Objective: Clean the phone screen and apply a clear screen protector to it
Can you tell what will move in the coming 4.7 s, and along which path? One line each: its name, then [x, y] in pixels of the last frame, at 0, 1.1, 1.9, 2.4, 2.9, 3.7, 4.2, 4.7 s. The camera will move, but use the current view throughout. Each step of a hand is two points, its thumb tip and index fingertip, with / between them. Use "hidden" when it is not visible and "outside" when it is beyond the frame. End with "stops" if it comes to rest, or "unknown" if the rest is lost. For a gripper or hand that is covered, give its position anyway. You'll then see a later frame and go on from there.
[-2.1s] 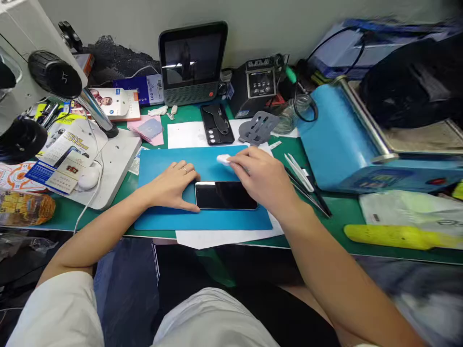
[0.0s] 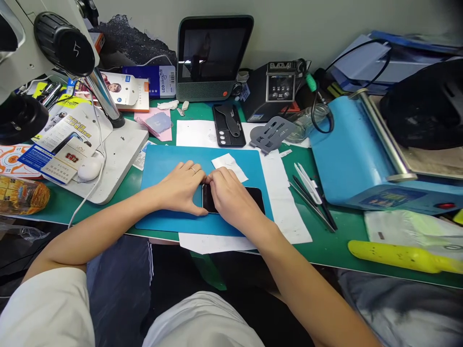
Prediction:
white cleaning wipe: [229, 166] [229, 166] [229, 166] [229, 166] [229, 166] [244, 197] [237, 201] [211, 184]
clear glass screen protector: [231, 199] [233, 197] [233, 195] [232, 187] [204, 171] [209, 164] [209, 164] [207, 160]
left hand: [207, 214]/[202, 187] [207, 213]/[202, 187] [208, 210]/[201, 186] [216, 195]/[199, 183] [188, 159]/[176, 174] [193, 157]/[177, 170] [196, 165]/[187, 172] [209, 218]/[208, 181]
right hand: [213, 182]/[206, 188] [217, 182]/[206, 187] [218, 179]/[205, 182] [270, 181]/[258, 172] [237, 154]/[226, 146] [258, 196]/[251, 198] [238, 218]/[228, 207] [214, 199]/[208, 187]

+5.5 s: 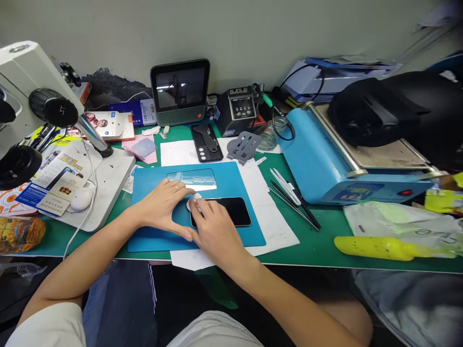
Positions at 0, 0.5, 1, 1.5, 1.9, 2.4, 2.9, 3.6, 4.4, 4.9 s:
white cleaning wipe: [194, 200] [220, 215] [242, 204] [210, 204] [245, 207] [196, 200] [241, 216] [240, 197] [193, 206] [236, 219]
left hand: [196, 239]/[196, 196] [195, 232]/[197, 194] [198, 234]/[198, 196] [198, 236]/[200, 196] [196, 232]/[197, 195] [196, 236]/[197, 190] [196, 235]/[200, 194] [197, 225]/[197, 197] [188, 210]/[195, 192] [200, 226]/[198, 193]
right hand: [182, 223]/[186, 201] [211, 247]/[212, 220] [227, 235]/[235, 200] [189, 248]/[201, 207] [233, 242]/[242, 204] [174, 251]/[187, 203] [223, 254]/[230, 215] [224, 231]/[234, 195] [173, 253]/[183, 210] [223, 255]/[229, 217]

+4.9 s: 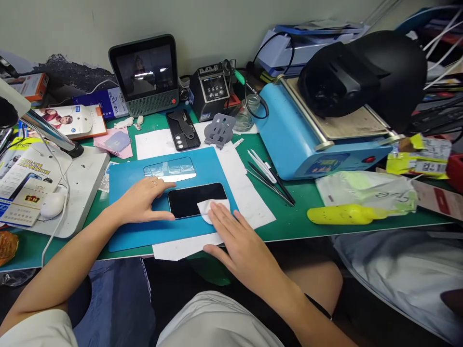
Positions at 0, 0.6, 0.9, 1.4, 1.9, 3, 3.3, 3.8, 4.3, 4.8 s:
white cleaning wipe: [213, 208] [187, 191] [171, 204] [219, 204] [172, 194] [209, 162] [208, 163] [211, 167] stops
clear glass screen protector: [170, 170] [170, 170] [170, 170] [170, 170] [172, 172] [171, 173] [173, 172] [168, 176] [176, 192] [182, 195]
left hand: [176, 221]/[176, 187] [161, 189]/[169, 181] [160, 188]/[168, 184] [167, 193]/[172, 189] [151, 179]/[157, 174] [158, 188]/[154, 169] [157, 189]/[160, 167] [154, 184]/[153, 165] [164, 214]/[154, 190] [174, 213]/[164, 189]
right hand: [203, 245]/[204, 208] [170, 227]/[181, 191] [159, 245]/[166, 206] [212, 237]/[214, 200] [160, 234]/[169, 195] [208, 171]/[202, 160] [200, 164]/[197, 149] [195, 163]/[192, 168] [205, 192]/[194, 197] [194, 216]/[194, 195]

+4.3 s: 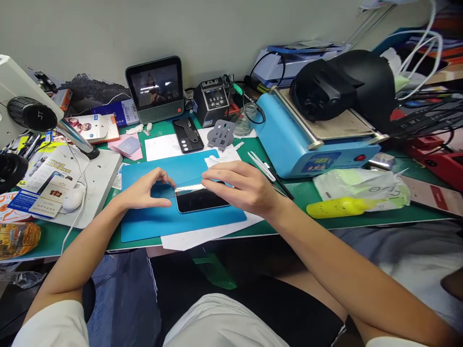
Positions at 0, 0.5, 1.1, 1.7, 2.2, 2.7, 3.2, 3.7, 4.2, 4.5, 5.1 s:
clear glass screen protector: [184, 187] [189, 190] [202, 192] [203, 196] [205, 199] [205, 199] [205, 199] [202, 192] [204, 206] [204, 196] [207, 198]
left hand: [172, 205]/[163, 185] [182, 206]/[172, 184] [189, 219]/[185, 180] [190, 219]/[184, 188] [188, 221]/[185, 192] [187, 219]/[184, 193] [188, 217]/[183, 192] [189, 217]/[188, 177] [192, 218]/[196, 199] [193, 216]/[189, 185] [194, 219]/[189, 190]
right hand: [210, 184]/[200, 188] [200, 206]/[200, 188] [214, 205]/[211, 188] [217, 206]/[210, 192] [216, 209]/[207, 195] [216, 209]/[207, 194] [215, 208]/[206, 190] [225, 203]/[216, 183] [233, 193]/[211, 202] [224, 212]/[220, 176] [221, 206]/[213, 185]

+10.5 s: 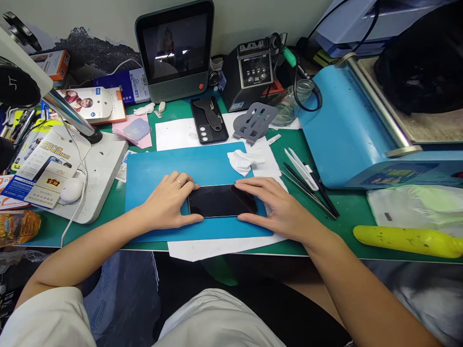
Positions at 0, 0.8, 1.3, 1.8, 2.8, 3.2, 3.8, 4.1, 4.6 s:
white cleaning wipe: [241, 162] [241, 162] [241, 162] [241, 162] [241, 162] [237, 159] [248, 195] [247, 194] [256, 190]
right hand: [239, 213]/[231, 184] [239, 213]/[231, 185] [238, 213]/[231, 186] [238, 215]/[231, 186] [248, 209]/[248, 183] [238, 161]/[233, 161] [260, 198]/[250, 199] [255, 198]/[246, 200] [268, 192]/[259, 193]

